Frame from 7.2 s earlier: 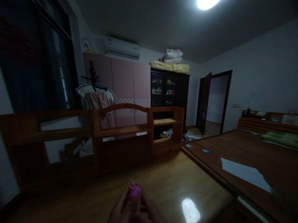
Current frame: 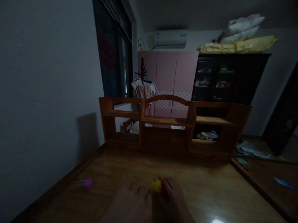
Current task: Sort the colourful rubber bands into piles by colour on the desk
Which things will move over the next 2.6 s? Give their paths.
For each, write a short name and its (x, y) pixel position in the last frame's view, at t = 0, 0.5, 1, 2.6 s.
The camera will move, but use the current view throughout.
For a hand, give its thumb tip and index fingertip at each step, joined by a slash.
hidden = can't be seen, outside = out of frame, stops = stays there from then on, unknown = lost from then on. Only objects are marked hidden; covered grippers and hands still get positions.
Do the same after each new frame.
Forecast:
small clear plastic bottle: (161, 186) (162, 186) (145, 171) (116, 145)
bunch of colourful rubber bands: (157, 185) (158, 184) (142, 172) (113, 149)
right hand: (162, 194)/(159, 178) (161, 192)/(159, 178) (146, 176)/(142, 166) (111, 142)/(114, 141)

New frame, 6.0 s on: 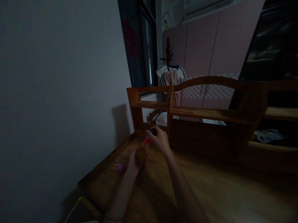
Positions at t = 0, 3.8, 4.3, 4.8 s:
small clear plastic bottle: (150, 136) (137, 138) (139, 136) (145, 134)
bunch of colourful rubber bands: (147, 142) (138, 153) (137, 154) (144, 153)
right hand: (148, 131)/(151, 131) (132, 137)/(136, 130) (134, 136)/(140, 127) (140, 132)/(145, 128)

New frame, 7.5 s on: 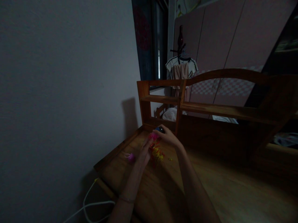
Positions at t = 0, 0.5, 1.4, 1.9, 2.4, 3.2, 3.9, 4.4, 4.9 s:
small clear plastic bottle: (157, 133) (158, 131) (158, 131) (158, 132) (159, 132) (160, 130) (159, 128) stops
bunch of colourful rubber bands: (155, 146) (157, 146) (155, 147) (156, 148) (157, 148) (154, 150) (155, 152) (157, 155) (157, 155)
left hand: (153, 140)/(152, 135) (151, 139)/(152, 138) (148, 140)/(149, 138) (150, 140)/(152, 136) (153, 142)/(153, 139) (151, 142)/(153, 138) (145, 140)/(151, 135) unknown
right hand: (155, 131)/(156, 131) (156, 128)/(158, 126) (157, 130)/(158, 128) (155, 131)/(157, 130) (157, 130)/(159, 129) (157, 128)/(160, 125) (156, 127)/(161, 119) stops

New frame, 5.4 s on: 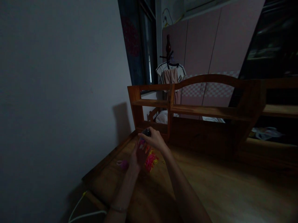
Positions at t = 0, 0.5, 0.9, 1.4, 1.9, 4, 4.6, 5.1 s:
small clear plastic bottle: (145, 136) (150, 131) (146, 134) (145, 135) (144, 135) (147, 131) (144, 136) (147, 132)
right hand: (140, 135)/(145, 134) (147, 128)/(150, 126) (142, 135)/(147, 127) (139, 136)/(145, 131) (139, 135)/(144, 129) (147, 129)/(149, 124) (142, 134)/(143, 129) (146, 131)/(148, 123)

